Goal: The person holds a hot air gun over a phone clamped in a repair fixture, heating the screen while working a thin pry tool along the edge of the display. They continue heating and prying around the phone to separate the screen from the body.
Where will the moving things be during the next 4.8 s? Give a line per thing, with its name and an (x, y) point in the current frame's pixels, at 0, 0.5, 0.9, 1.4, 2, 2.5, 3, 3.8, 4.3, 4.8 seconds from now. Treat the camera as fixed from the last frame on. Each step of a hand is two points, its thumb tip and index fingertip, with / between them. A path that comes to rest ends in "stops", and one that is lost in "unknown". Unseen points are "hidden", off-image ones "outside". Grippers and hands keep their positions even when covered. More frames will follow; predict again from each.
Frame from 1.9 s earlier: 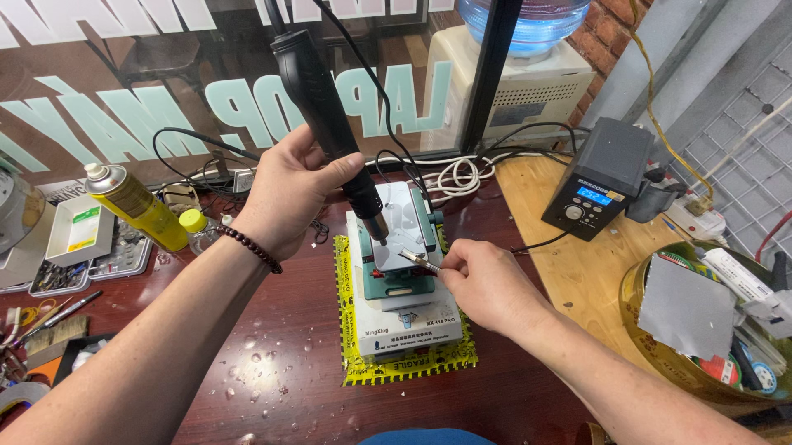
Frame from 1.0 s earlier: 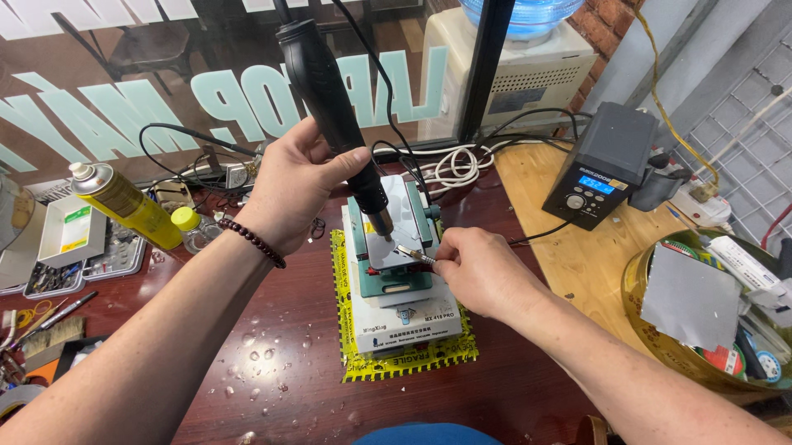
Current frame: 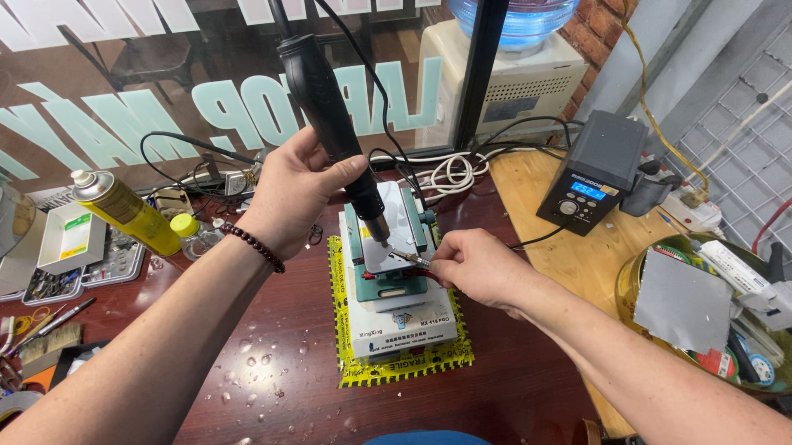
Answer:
black hot air gun: (334, 131) (323, 131) (304, 122) (280, 139) (280, 141) (260, 150) (265, 148) (307, 134) (296, 142) (301, 141)
thin metal pry tool: (420, 261) (418, 261) (426, 228) (425, 259) (414, 258) (423, 253) (397, 267) (419, 259) (418, 260) (413, 258)
left hand: (359, 162)/(356, 135) (348, 164)/(345, 135) (333, 150)/(327, 125) (310, 169)/(308, 143) (311, 172)/(308, 147) (291, 179)/(289, 161) (298, 176)/(297, 155) (334, 161)/(329, 133) (325, 168)/(318, 144) (331, 166)/(322, 142)
right hand: (433, 269)/(436, 273) (431, 268)/(433, 273) (434, 239)/(435, 247) (438, 265)/(443, 263) (427, 265)/(432, 265) (432, 257)/(437, 259) (408, 273)/(412, 273) (434, 269)/(434, 261) (432, 271)/(435, 264) (431, 264)/(429, 264)

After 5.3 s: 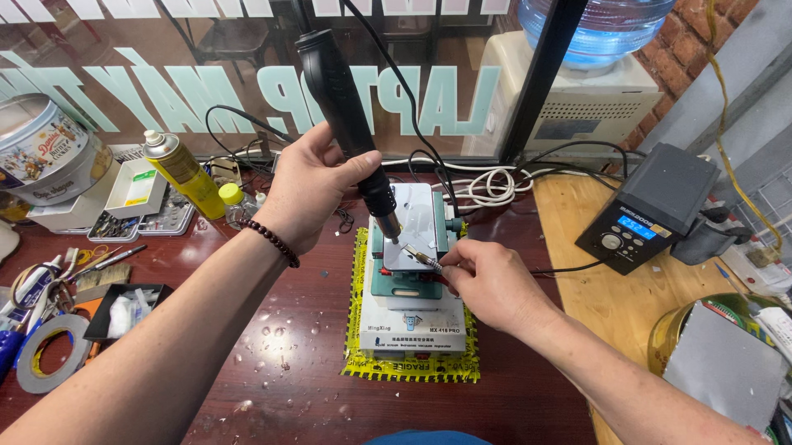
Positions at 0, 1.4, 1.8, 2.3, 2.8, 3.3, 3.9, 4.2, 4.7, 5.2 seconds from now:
black hot air gun: (350, 130) (346, 129) (349, 131) (351, 130) (350, 127) (356, 122) (364, 127) (367, 127) (359, 123) (358, 125)
left hand: (373, 159)/(370, 134) (370, 160)/(365, 136) (371, 161)/(366, 139) (375, 160)/(370, 136) (369, 160)/(367, 135) (375, 155)/(375, 132) (384, 158)/(384, 133) (386, 159)/(386, 136) (378, 156)/(379, 133) (379, 156)/(380, 130)
right hand: (449, 270)/(448, 271) (446, 267)/(444, 265) (446, 260)/(445, 261) (444, 260)/(446, 258) (448, 269)/(449, 257) (456, 263)/(456, 257) (457, 264)/(456, 263) (458, 260)/(455, 253) (462, 269)/(457, 260) (456, 264)/(452, 259)

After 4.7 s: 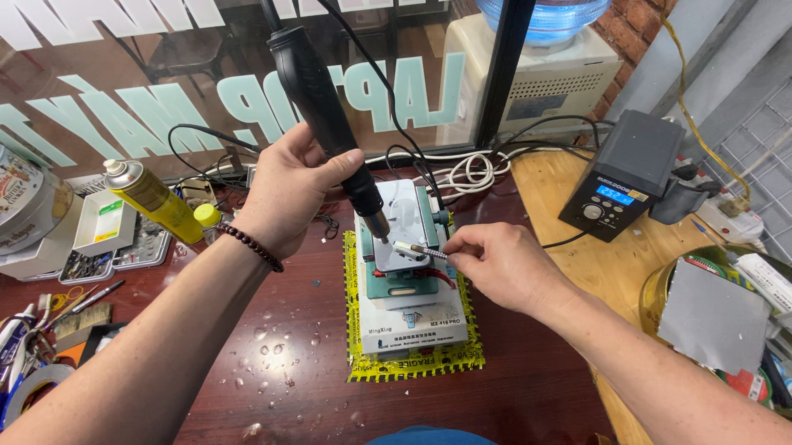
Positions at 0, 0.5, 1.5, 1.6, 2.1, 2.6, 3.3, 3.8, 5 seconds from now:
black hot air gun: (330, 127) (330, 129) (335, 129) (337, 129) (340, 130) (324, 124) (305, 136) (330, 136) (400, 123)
thin metal pry tool: (434, 253) (431, 253) (428, 257) (428, 258) (428, 258) (429, 258) (427, 264) (434, 269) (441, 284)
left hand: (355, 159)/(353, 135) (356, 159)/(353, 133) (360, 161)/(357, 135) (361, 161)/(358, 137) (363, 165)/(362, 141) (348, 155)/(346, 131) (332, 163)/(328, 136) (357, 162)/(352, 135) (417, 148)/(420, 130)
right hand: (454, 260)/(447, 252) (448, 256)/(443, 252) (448, 263)/(445, 258) (447, 261)/(444, 259) (442, 269)/(443, 265) (447, 267)/(447, 262) (440, 271)/(440, 266) (454, 283)/(453, 281) (436, 299)/(440, 305)

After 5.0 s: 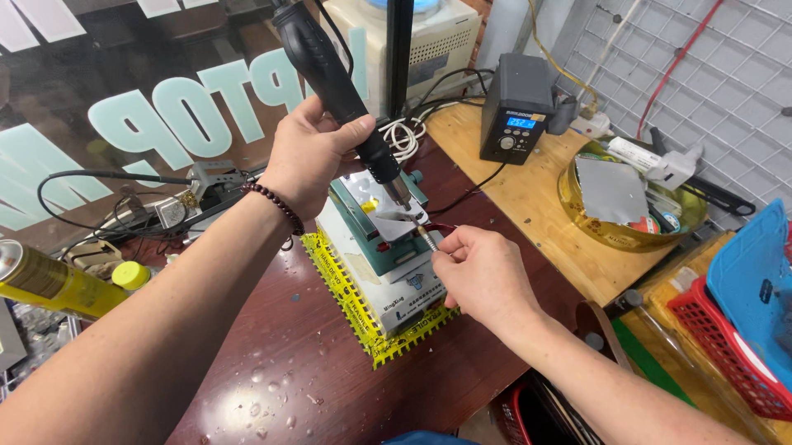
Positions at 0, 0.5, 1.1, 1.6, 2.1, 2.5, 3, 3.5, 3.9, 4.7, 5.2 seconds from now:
black hot air gun: (343, 101) (335, 106) (337, 105) (347, 102) (356, 97) (359, 97) (356, 93) (358, 95) (358, 95) (341, 96) (337, 96)
thin metal pry tool: (431, 242) (430, 243) (430, 262) (429, 258) (431, 245) (434, 241) stops
left hand: (369, 121)/(363, 105) (362, 125)/(355, 112) (364, 127)/(357, 112) (372, 124)/(370, 106) (378, 121)/(373, 103) (381, 120)/(378, 101) (381, 118)/(374, 99) (381, 118)/(376, 101) (383, 118)/(378, 98) (363, 119)/(358, 105) (361, 117)/(356, 102)

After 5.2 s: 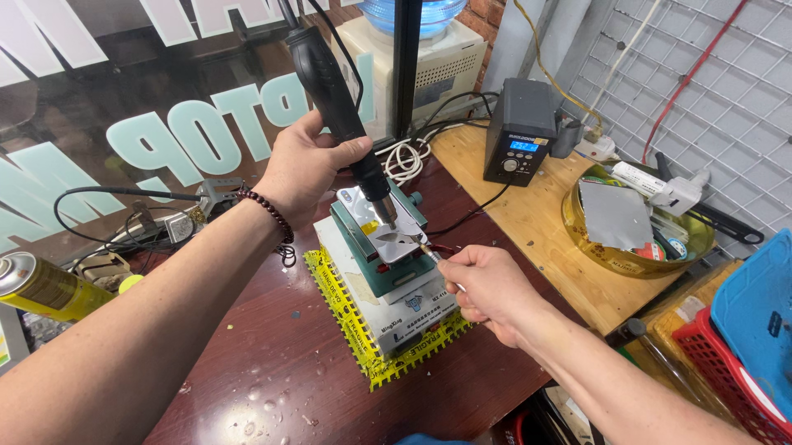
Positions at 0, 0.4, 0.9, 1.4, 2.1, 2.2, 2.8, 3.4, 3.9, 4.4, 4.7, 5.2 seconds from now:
black hot air gun: (342, 121) (344, 122) (336, 121) (347, 125) (355, 121) (356, 120) (332, 113) (315, 129) (300, 137) (288, 142) (284, 148) (269, 168)
thin metal pry tool: (436, 258) (437, 259) (437, 260) (429, 263) (431, 261) (431, 261) (432, 256) (439, 234) (416, 213) (421, 197) (434, 191) (445, 187)
white glass shard: hidden hidden hidden hidden hidden hidden hidden (402, 235) (397, 233) (407, 221) (412, 215) (421, 204)
left hand: (364, 142)/(360, 127) (366, 142)/(362, 128) (359, 143)/(355, 125) (370, 146)/(366, 129) (377, 143)/(374, 126) (376, 144)/(374, 125) (356, 137)/(350, 121) (341, 151)/(337, 134) (325, 161)/(320, 145) (316, 166)/(312, 150) (312, 171)/(307, 157) (299, 190)/(297, 171)
right hand: (442, 265)/(447, 274) (445, 264)/(449, 272) (439, 274)/(445, 284) (428, 276)/(435, 283) (434, 266)/(441, 276) (436, 266)/(444, 276) (437, 265)/(445, 275) (438, 228)/(446, 240) (411, 239)/(422, 226) (419, 207)/(416, 198) (433, 209)/(430, 204) (439, 212)/(439, 213)

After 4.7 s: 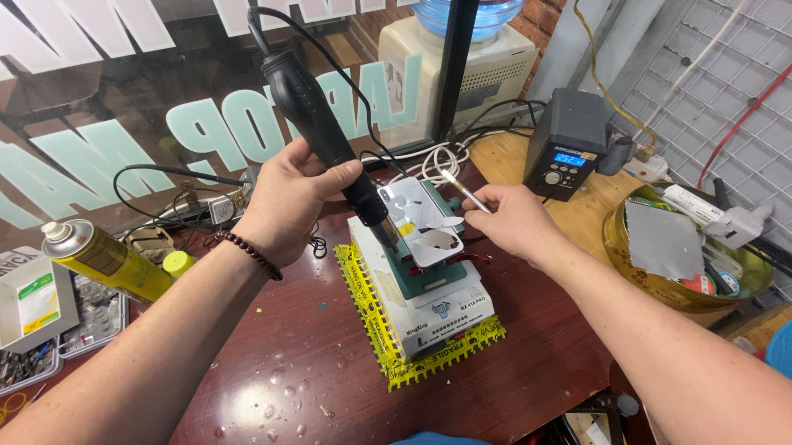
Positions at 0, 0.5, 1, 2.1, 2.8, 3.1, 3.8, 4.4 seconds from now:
black hot air gun: (329, 142) (313, 161) (291, 179) (312, 151) (311, 149) (316, 151) (304, 153) (259, 180)
thin metal pry tool: (470, 197) (482, 194) (513, 251) (449, 245) (448, 243) (446, 244) (433, 247) (438, 246)
white glass shard: (446, 219) (456, 208) (492, 262) (506, 279) (506, 279) (506, 279) hidden hidden
left hand: (354, 167)/(350, 152) (339, 184)/(339, 166) (320, 200)/(312, 188) (342, 164)/(328, 150) (341, 165)/(327, 149) (348, 166)/(331, 149) (337, 172)/(320, 151) (293, 198)/(279, 186)
right hand: (468, 215)/(465, 210) (473, 219)/(473, 220) (506, 269)/(501, 267) (466, 245)/(456, 240) (464, 243)/(455, 239) (462, 243)/(454, 241) (449, 249)/(439, 242) (453, 247)/(446, 242)

